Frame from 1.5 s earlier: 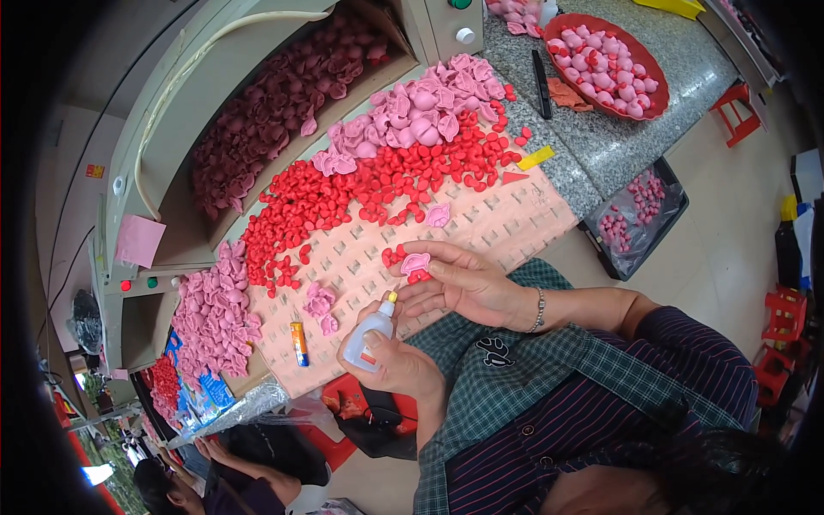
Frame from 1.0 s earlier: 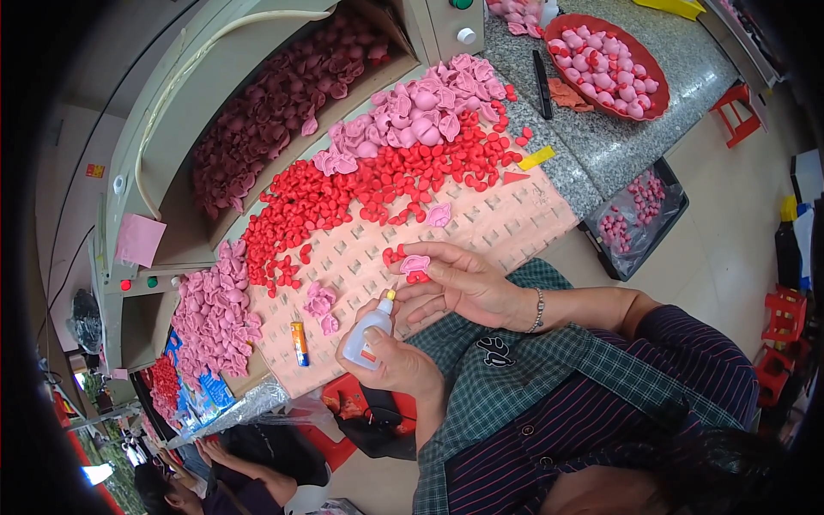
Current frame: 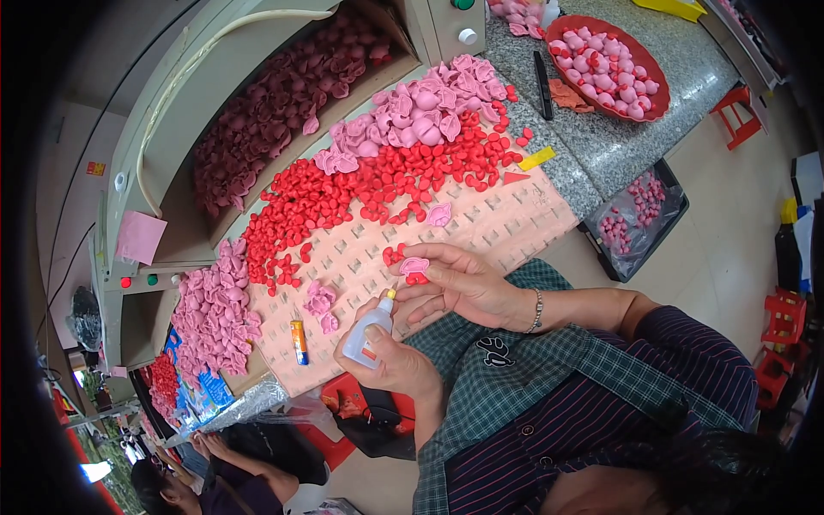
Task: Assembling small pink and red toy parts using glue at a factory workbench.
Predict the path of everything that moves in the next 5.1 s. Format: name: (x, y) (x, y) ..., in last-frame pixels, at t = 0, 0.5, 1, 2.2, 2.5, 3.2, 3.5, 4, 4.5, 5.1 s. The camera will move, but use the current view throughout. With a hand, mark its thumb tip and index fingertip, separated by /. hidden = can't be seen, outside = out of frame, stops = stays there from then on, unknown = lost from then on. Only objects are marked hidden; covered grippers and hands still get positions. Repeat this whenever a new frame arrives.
left hand: (367, 327)/(355, 323) (359, 336)/(358, 317) (367, 331)/(369, 309) (377, 325)/(364, 314) (376, 326)/(363, 315) (375, 331)/(366, 315) (377, 330)/(367, 315) (380, 327)/(365, 318) (383, 328)/(369, 323) (386, 329)/(372, 322)

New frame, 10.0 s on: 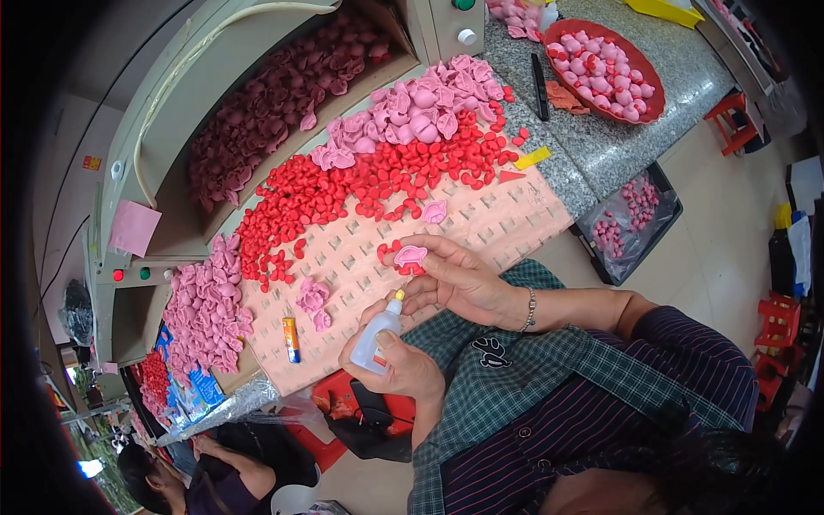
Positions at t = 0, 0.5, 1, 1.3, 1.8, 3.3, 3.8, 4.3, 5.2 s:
translucent glue bottle with yellow tip: (376, 339) (377, 339) (378, 339) (378, 339) (379, 338) (328, 306) (338, 282) (345, 264) (348, 262)
pink toy shell with red feet: (411, 259) (410, 261) (411, 260) (411, 261) (411, 261) (413, 266) (416, 269) (413, 274) (407, 296)
left hand: (381, 331)/(365, 327) (382, 330)/(366, 326) (381, 329)/(367, 328) (382, 328)/(367, 328) (382, 329)/(367, 327) (322, 317)/(328, 289) (350, 277)/(322, 270) (363, 266)/(330, 259) (396, 305)/(413, 292)
right hand: (429, 258)/(402, 243) (429, 259)/(402, 243) (429, 260)/(402, 244) (429, 259)/(402, 243) (429, 259)/(403, 244) (432, 263)/(403, 244) (434, 268)/(406, 250) (429, 275)/(402, 256) (419, 297)/(397, 285)

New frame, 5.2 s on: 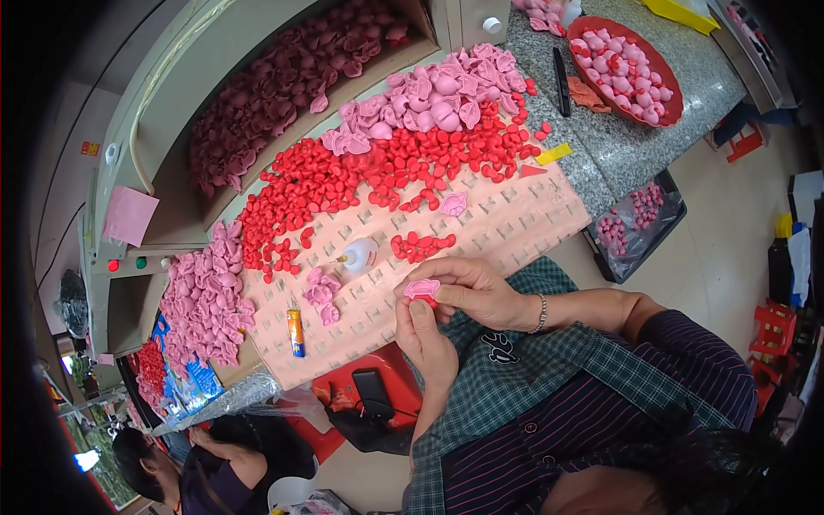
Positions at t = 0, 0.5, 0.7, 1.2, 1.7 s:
left hand: (411, 300)/(428, 287) (411, 297)/(429, 284) (411, 297)/(429, 284) (402, 310)/(416, 299) (347, 314)/(328, 312)

